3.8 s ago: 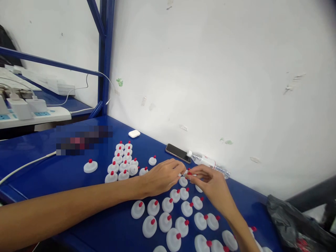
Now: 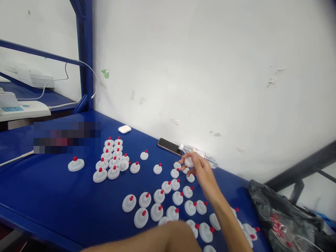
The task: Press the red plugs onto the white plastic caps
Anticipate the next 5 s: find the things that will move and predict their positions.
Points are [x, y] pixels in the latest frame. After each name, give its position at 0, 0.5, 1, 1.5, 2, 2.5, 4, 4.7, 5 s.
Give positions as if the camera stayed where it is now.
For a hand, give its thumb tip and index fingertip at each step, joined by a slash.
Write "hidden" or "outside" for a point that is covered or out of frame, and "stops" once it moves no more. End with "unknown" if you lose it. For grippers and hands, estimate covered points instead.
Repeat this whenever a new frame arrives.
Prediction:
white plastic cap with red plug: [76, 165] [76, 165] [76, 165] [76, 165] [76, 165] [76, 165] [76, 165] [90, 161] [95, 160]
right hand: [188, 150]/[181, 160] [188, 150]/[182, 162] [185, 153]/[184, 159] [185, 157]/[185, 164] [181, 169]/[182, 173] [183, 165]/[181, 172] [180, 166]/[182, 171] [178, 167]/[181, 174] [177, 166]/[180, 175]

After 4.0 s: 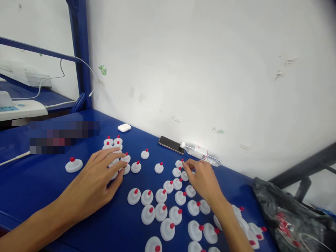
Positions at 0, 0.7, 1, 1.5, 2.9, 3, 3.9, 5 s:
white plastic cap with red plug: [74, 165] [88, 161] [93, 160] stops
left hand: [120, 168]/[127, 166] [115, 161]/[118, 153] [119, 164]/[126, 157] [118, 164]/[125, 162] [118, 165]/[125, 159] [118, 165]/[124, 159] [110, 172]/[121, 166] [107, 174]/[120, 169]
right hand: [182, 164]/[183, 169] [180, 165]/[183, 173] [179, 164]/[182, 173] [178, 167]/[181, 173] [177, 168]/[181, 173] [177, 167]/[181, 173] [268, 167]/[267, 176] [217, 163]/[220, 165]

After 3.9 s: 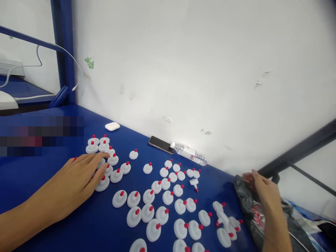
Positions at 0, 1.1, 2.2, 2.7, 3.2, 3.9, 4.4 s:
right hand: [246, 166]/[245, 173] [203, 163]/[206, 164] [199, 158]/[200, 161] [198, 157]/[199, 159] [198, 158]/[199, 161] [198, 158]/[198, 160] [196, 159]/[196, 161]

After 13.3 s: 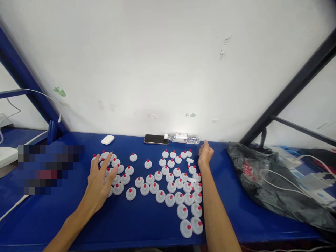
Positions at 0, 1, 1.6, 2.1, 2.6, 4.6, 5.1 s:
left hand: [118, 168]/[111, 154] [117, 166]/[111, 154] [121, 167]/[114, 155] [112, 156]/[106, 150] [99, 148]/[94, 147] [120, 133]/[118, 132] [124, 137]/[122, 136]
right hand: [201, 137]/[202, 138] [199, 136]/[201, 136] [198, 135]/[201, 135] [195, 137]/[198, 138] [188, 141]/[191, 141] unknown

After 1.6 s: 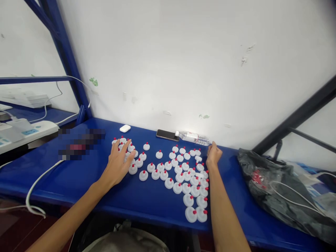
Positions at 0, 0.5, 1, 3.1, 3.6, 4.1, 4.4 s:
left hand: [135, 154]/[130, 142] [128, 142]/[123, 136] [117, 135]/[112, 133] [135, 125]/[133, 124] [138, 129]/[136, 128] [139, 131]/[137, 128] [140, 133]/[138, 130]
right hand: [208, 137]/[211, 137] [205, 138]/[208, 139] [198, 141]/[200, 143] unknown

